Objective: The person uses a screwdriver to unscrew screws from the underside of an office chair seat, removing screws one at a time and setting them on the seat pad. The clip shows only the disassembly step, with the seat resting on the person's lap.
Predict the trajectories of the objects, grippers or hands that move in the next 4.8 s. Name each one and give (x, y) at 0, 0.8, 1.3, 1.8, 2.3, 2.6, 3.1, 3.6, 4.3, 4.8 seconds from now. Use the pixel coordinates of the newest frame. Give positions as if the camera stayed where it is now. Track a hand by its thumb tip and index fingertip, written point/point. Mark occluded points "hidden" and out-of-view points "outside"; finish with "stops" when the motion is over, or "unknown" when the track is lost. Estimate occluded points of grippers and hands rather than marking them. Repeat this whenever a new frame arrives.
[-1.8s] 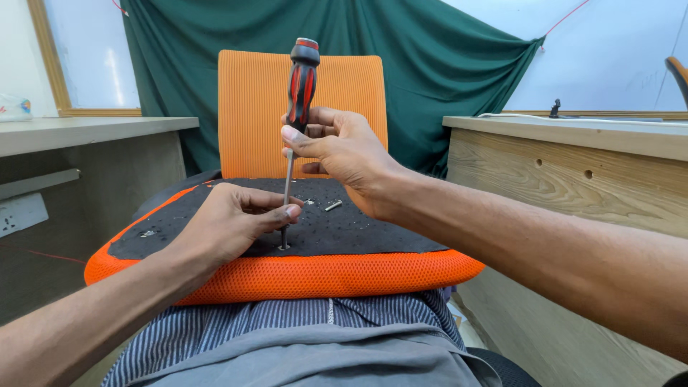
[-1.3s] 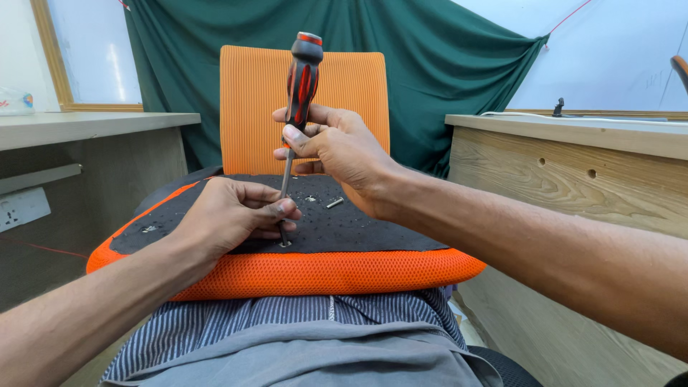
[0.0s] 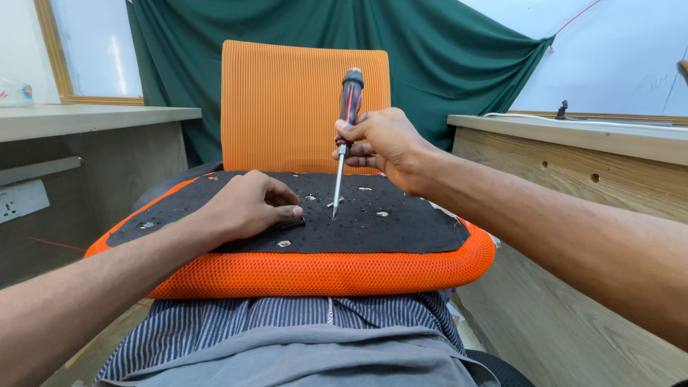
red and black screwdriver: (345, 134) (458, 187) (468, 184) (393, 109) (238, 125) (214, 132) (191, 136) (170, 134) (178, 137) (172, 136)
orange chair seat with black underside: (292, 229) (290, 226) (295, 235) (296, 239) (322, 233) stops
black screw: (292, 223) (312, 221) stops
black screw: (146, 225) (146, 225) (146, 225) (146, 225) (146, 225) (146, 225) (146, 225) (146, 225) (146, 225) (161, 226)
left hand: (299, 213)/(294, 202) (159, 179)/(148, 210) (135, 205)/(132, 219) (117, 222)/(122, 239) (103, 241)/(119, 242) (100, 238)/(123, 240) (120, 236)/(132, 239) (127, 235)/(130, 239) (124, 238)/(131, 240) (162, 214)/(165, 218)
right hand: (337, 122)/(339, 132) (439, 189)/(446, 194) (448, 191)/(454, 194) (356, 105)/(370, 114) (220, 108)/(224, 118) (195, 154)/(207, 174) (151, 184)/(163, 186) (134, 185)/(151, 191) (135, 188)/(167, 189) (130, 187)/(169, 190)

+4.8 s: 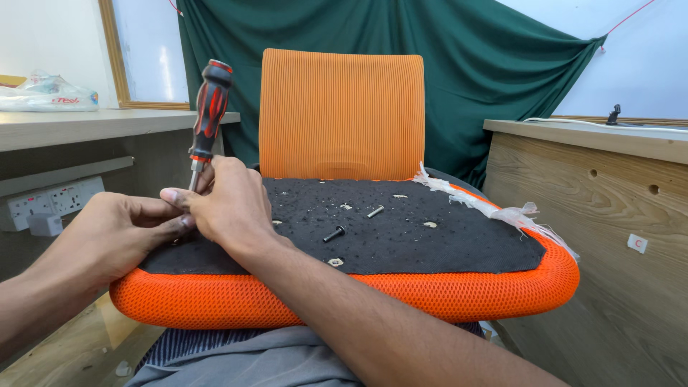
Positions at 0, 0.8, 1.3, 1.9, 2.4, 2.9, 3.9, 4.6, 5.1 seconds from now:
red and black screwdriver: (202, 146) (179, 141) (170, 135) (188, 139) (183, 138) (190, 139) (186, 137) stops
left hand: (192, 220)/(196, 223) (201, 230)/(188, 227) (204, 223)/(183, 230) (184, 204)/(202, 211) (188, 208)/(200, 208) (191, 212)/(197, 209) (194, 206)/(192, 214) (188, 206)/(190, 202) (184, 201)/(192, 194)
right hand: (162, 196)/(198, 198) (169, 151)/(170, 152) (159, 143)/(172, 132) (175, 140)/(177, 137) (177, 139)/(176, 133) (174, 144)/(182, 133) (182, 137)/(174, 127) (173, 137)/(172, 127) (172, 137)/(174, 118)

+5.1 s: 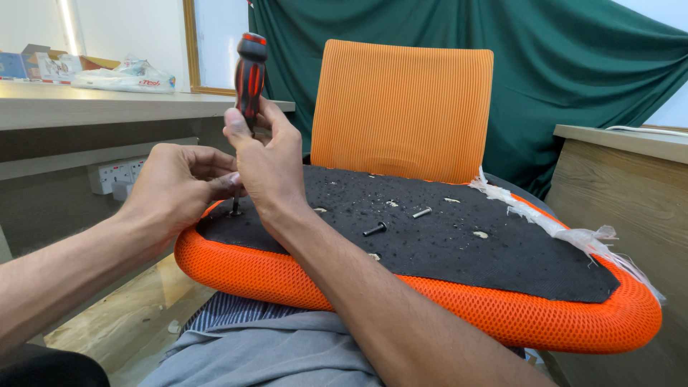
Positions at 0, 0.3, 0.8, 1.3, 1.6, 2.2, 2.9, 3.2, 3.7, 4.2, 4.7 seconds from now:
red and black screwdriver: (245, 116) (250, 116) (254, 119) (252, 115) (256, 118) (255, 116) (259, 120) (251, 117) (257, 120) (252, 116) (258, 120)
left hand: (240, 180)/(248, 174) (244, 184)/(243, 179) (245, 190)/(244, 180) (244, 185)/(246, 177) (248, 191)/(238, 186) (246, 190)/(246, 183) (248, 194)/(249, 191) (239, 191)/(242, 187) (242, 188)/(238, 196) (237, 192)/(244, 187) (237, 195)/(231, 192)
right hand: (237, 116)/(240, 98) (245, 117)/(239, 104) (236, 124)/(244, 115) (243, 122)/(240, 112) (241, 116)/(241, 120) (240, 117)/(244, 121) (246, 119)/(252, 112) (245, 124)/(247, 112) (243, 120)/(252, 119) (247, 120)/(251, 107) (241, 119)/(251, 116)

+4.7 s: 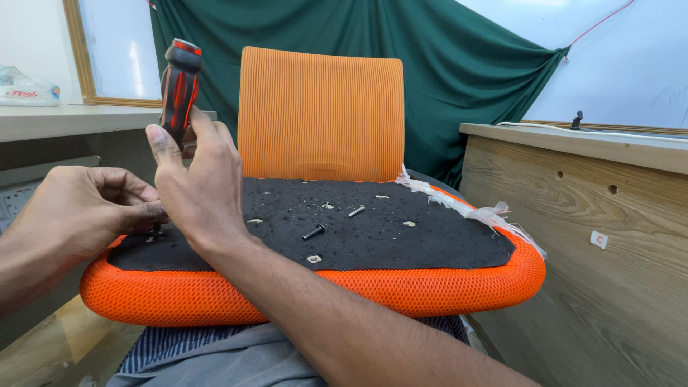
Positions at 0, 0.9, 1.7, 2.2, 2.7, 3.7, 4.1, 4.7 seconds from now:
red and black screwdriver: (173, 129) (173, 127) (162, 122) (193, 132) (152, 126) (128, 124) (150, 125) (179, 127)
left hand: (158, 211)/(151, 208) (163, 206)/(165, 207) (153, 209)/(160, 210) (168, 211)/(154, 219) (153, 213)/(154, 214) (145, 219)/(139, 211) (151, 215)/(160, 211) (163, 208)/(178, 205)
right hand: (153, 129)/(164, 125) (157, 126)/(176, 103) (150, 125)/(160, 98) (186, 122)/(182, 124) (149, 122)/(149, 110) (107, 141)/(136, 110) (164, 129)/(158, 103) (169, 113)/(168, 114)

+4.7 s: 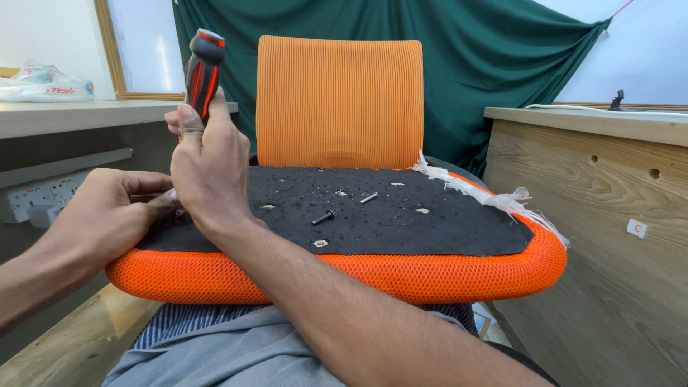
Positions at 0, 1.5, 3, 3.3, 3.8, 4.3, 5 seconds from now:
red and black screwdriver: (195, 116) (183, 115) (182, 114) (173, 112) (179, 113) (189, 114) (183, 115)
left hand: (181, 197)/(196, 195) (176, 196)/(174, 198) (173, 196)/(177, 187) (176, 195)/(178, 192) (172, 199)/(180, 188) (177, 191)/(189, 184) (177, 190)/(192, 184)
right hand: (183, 102)/(183, 103) (174, 104)/(177, 101) (159, 111)/(175, 100) (155, 113)/(175, 90) (160, 108)/(170, 101) (175, 113)/(179, 116) (164, 118)/(175, 106)

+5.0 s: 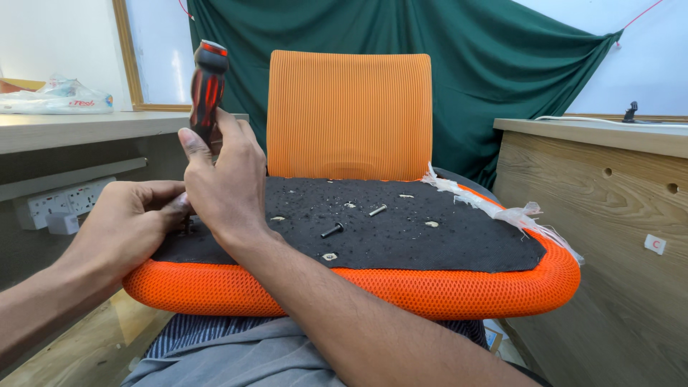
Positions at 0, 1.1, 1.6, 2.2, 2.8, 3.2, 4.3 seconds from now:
left hand: (193, 200)/(207, 195) (193, 205)/(193, 197) (197, 188)/(210, 200) (194, 194)/(195, 199) (191, 197)/(192, 199) (195, 195)/(193, 202) (188, 200)/(205, 195)
right hand: (184, 132)/(195, 120) (186, 130)/(195, 103) (206, 129)/(203, 124) (181, 144)/(187, 134) (171, 131)/(186, 137) (188, 127)/(199, 105) (177, 124)/(188, 116)

